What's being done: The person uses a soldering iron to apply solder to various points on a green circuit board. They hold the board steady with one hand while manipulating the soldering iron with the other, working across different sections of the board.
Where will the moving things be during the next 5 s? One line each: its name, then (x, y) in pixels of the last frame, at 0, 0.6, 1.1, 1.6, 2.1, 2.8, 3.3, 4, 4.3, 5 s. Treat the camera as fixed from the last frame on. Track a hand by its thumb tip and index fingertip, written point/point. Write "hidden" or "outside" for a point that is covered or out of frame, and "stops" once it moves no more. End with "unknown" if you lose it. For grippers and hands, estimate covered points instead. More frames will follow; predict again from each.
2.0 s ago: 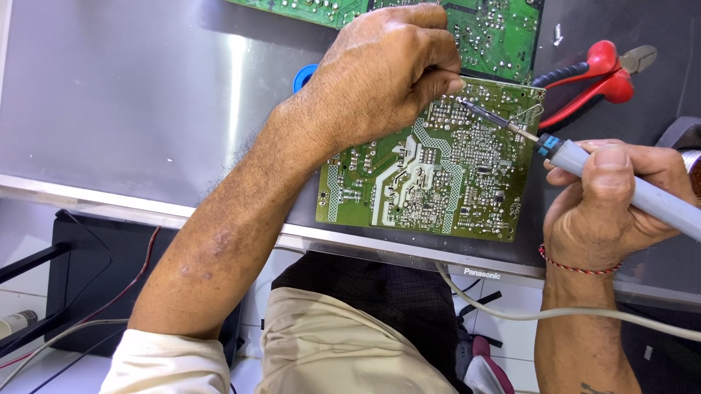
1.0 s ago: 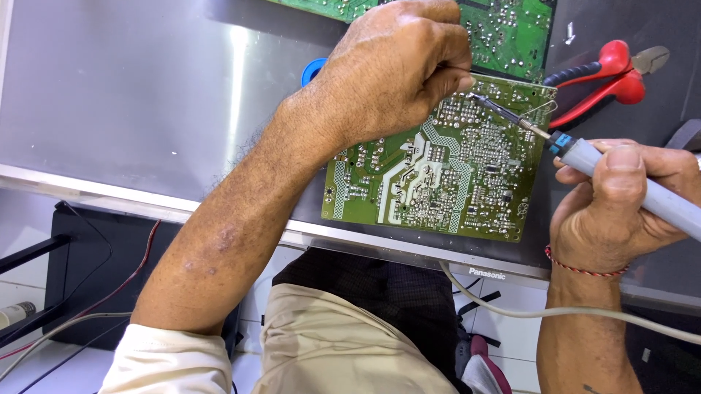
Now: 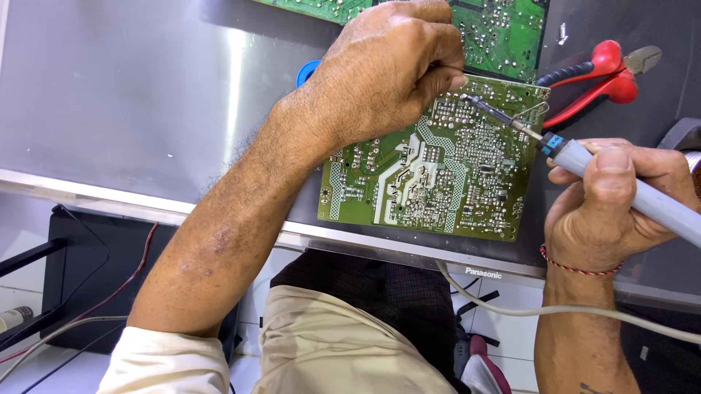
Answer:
grey-blue soldering iron: (588, 164) (591, 166) (590, 164) (595, 172) (628, 133) (594, 131) stops
thin solder wire: (506, 81) (507, 81) (507, 81) (507, 81) (523, 76) (519, 76) stops
left hand: (460, 74)/(442, 78) (459, 73)/(444, 77) (459, 73)/(444, 77) (467, 73)/(446, 71) (480, 34)/(451, 48) (472, 63)/(457, 64) (470, 64)/(457, 66) (472, 71)/(460, 71) stops
right hand: (610, 155)/(611, 168) (614, 155)/(612, 169) (614, 154)/(612, 168) (620, 160)/(615, 175) (676, 127)/(631, 134) (630, 118)/(612, 126) (627, 116)/(622, 124) (626, 113)/(627, 122) (623, 119)/(624, 133) (622, 122)/(619, 134)

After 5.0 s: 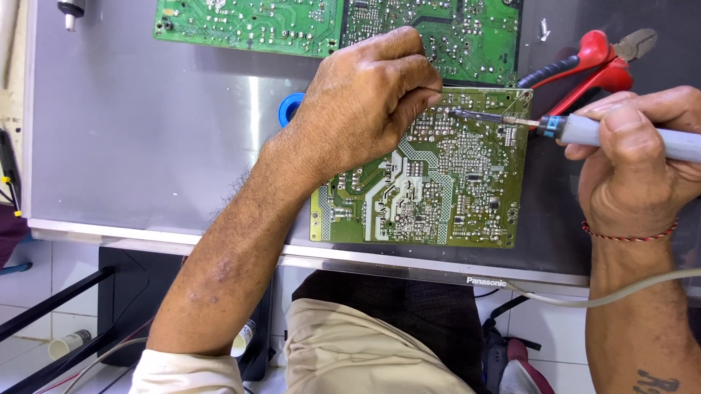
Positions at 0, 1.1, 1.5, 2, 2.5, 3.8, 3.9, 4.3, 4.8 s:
right hand: (613, 116)/(612, 129) (616, 113)/(615, 123) (615, 116)/(613, 128) (615, 113)/(614, 126) (616, 115)/(625, 131) (620, 118)/(623, 135) (619, 118)/(624, 137) (623, 116)/(623, 136) (616, 119)/(620, 133)

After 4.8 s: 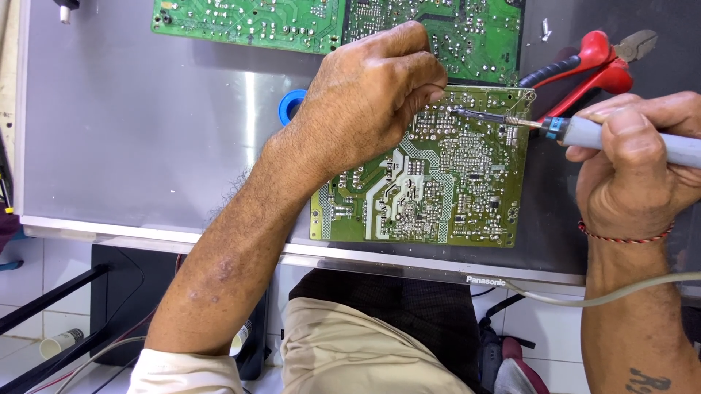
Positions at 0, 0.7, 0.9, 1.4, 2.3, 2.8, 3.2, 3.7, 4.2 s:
grey-blue soldering iron: (585, 132) (594, 130) stops
left hand: (439, 83)/(436, 84) (448, 72)/(422, 72) (445, 62)/(416, 68) (447, 68)/(420, 72) (449, 81)/(430, 73) (462, 92)/(449, 79) (465, 94)/(448, 85) stops
right hand: (617, 120)/(621, 133) (631, 113)/(628, 137) (638, 116)/(620, 128) (635, 112)/(630, 129) (629, 115)/(626, 126) (626, 115)/(621, 126) (625, 114)/(617, 125) (622, 114)/(620, 127) (628, 113)/(621, 127)

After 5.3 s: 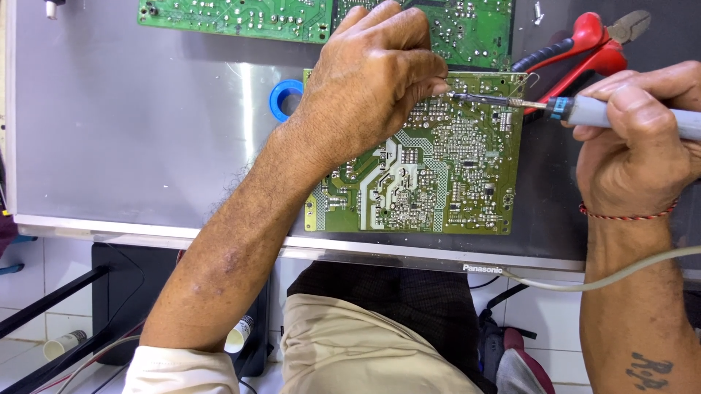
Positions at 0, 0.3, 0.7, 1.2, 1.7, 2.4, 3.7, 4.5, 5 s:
grey-blue soldering iron: (588, 111) (592, 111) (589, 110) (590, 111) (588, 111) (589, 112) (594, 104) (587, 123) (606, 123)
left hand: (456, 85)/(440, 78) (455, 86)/(440, 78) (455, 90)/(444, 78) (454, 90)/(437, 72) (454, 86)/(435, 72) (455, 86)/(437, 71) (455, 84)/(434, 73) (456, 78)/(430, 69) (450, 71)/(424, 70)
right hand: (622, 92)/(616, 105) (627, 93)/(618, 108) (621, 97)/(617, 111) (619, 99)/(617, 112) (617, 101)/(616, 117) (620, 97)/(618, 111) (630, 88)/(620, 99) (607, 119)/(605, 109) (633, 126)/(629, 119)

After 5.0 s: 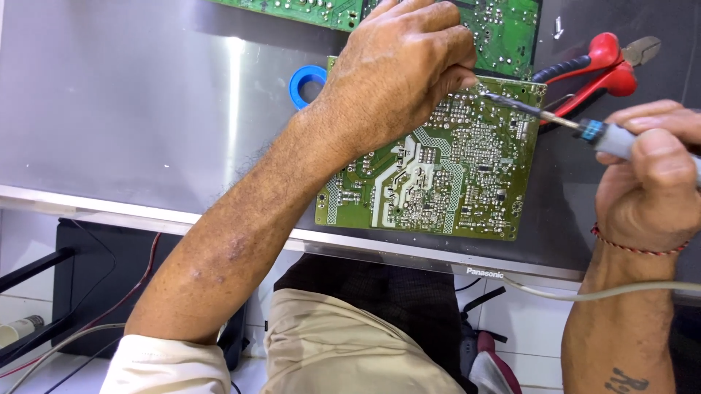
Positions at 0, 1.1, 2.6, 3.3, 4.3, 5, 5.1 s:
thin solder wire: (512, 80) (497, 80) stops
left hand: (483, 74)/(455, 70) (462, 39)/(451, 47) (467, 52)/(448, 57) (470, 63)/(453, 64) stops
right hand: (642, 145)/(638, 138) (649, 129)/(657, 138) (634, 123)/(639, 148) (636, 131)/(645, 149) (627, 126)/(635, 150) (639, 125)/(647, 149) (637, 125)/(644, 149)

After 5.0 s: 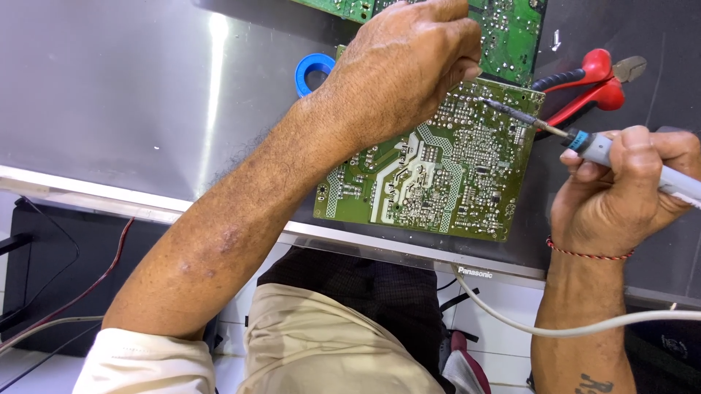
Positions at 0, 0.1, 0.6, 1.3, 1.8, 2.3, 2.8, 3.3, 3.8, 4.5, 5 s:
grey-blue soldering iron: (601, 149) (600, 149) (597, 149) (588, 149) stops
right hand: (630, 137)/(635, 160) (628, 137)/(633, 160) (616, 145)/(630, 162) (614, 139)/(617, 157) (609, 139)/(614, 159) (614, 141)/(618, 156) (612, 143)/(624, 160) (612, 140)/(616, 160) stops

